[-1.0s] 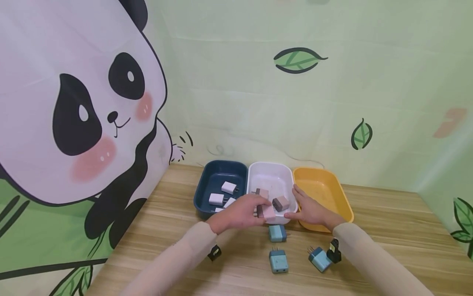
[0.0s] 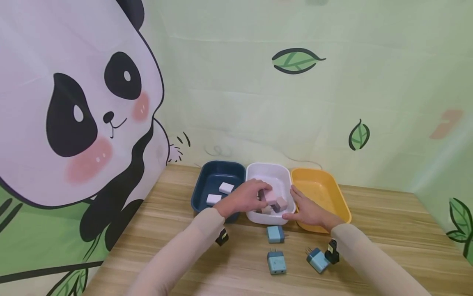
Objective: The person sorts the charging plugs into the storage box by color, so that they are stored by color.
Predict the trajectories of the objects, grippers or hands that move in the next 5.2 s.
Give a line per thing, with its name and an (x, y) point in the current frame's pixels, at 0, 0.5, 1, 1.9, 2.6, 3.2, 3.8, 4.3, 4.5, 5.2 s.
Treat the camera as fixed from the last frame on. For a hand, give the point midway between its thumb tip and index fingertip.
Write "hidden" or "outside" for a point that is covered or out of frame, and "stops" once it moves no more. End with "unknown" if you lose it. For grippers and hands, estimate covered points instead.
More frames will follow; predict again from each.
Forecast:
left hand: (265, 193) (268, 188) (268, 186) (269, 185) (266, 183) (259, 184) (258, 194) (266, 214) (270, 225) (277, 251)

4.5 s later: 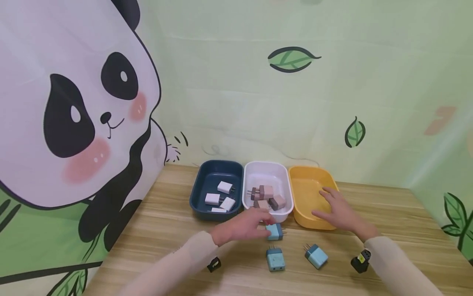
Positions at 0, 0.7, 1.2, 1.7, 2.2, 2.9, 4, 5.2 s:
blue charging plug: (276, 260) (276, 260) (276, 260) (276, 260) (276, 260) (275, 260) (284, 243) (299, 205)
left hand: (268, 223) (275, 248) (274, 250) (274, 253) (273, 252) (273, 253) (281, 237) (296, 200)
right hand: (307, 197) (324, 202) stops

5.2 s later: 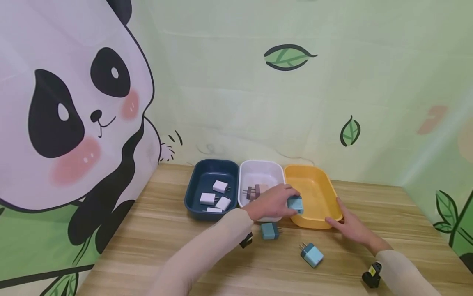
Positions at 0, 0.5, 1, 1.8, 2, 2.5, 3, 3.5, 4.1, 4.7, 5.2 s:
left hand: (291, 199) (292, 194) (293, 194) (294, 194) (293, 193) (293, 192) (287, 190) (280, 207) (269, 224) stops

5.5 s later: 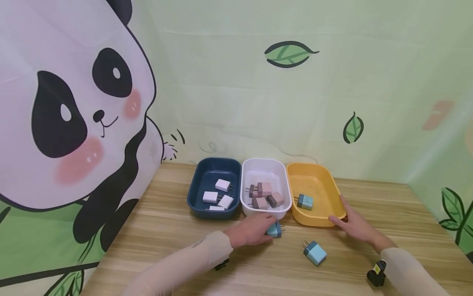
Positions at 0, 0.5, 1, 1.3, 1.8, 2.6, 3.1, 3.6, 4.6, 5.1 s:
blue charging plug: (273, 230) (275, 232) (277, 234) (279, 233) (286, 227) (294, 211) (299, 205) (304, 205) stops
left hand: (270, 225) (270, 226) (273, 227) (275, 226) (282, 219) (290, 205) (295, 201) (298, 200) stops

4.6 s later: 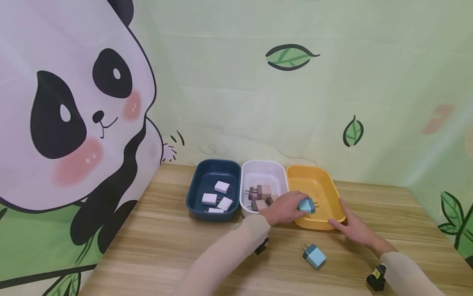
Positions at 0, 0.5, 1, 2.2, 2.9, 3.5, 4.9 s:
blue charging plug: (315, 257) (315, 257) (315, 257) (315, 257) (315, 256) (316, 256) (305, 248)
left hand: (300, 201) (300, 202) (299, 202) (303, 236) (310, 248) (312, 248) (299, 242)

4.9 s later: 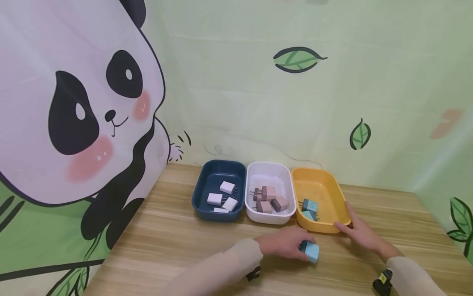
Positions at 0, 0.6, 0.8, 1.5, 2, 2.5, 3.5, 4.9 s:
blue charging plug: (310, 251) (305, 225) (306, 216) (309, 203) (314, 205) (316, 208) (320, 212) (333, 218)
left hand: (304, 244) (300, 221) (301, 213) (303, 200) (308, 201) (309, 203) (314, 207) (299, 202)

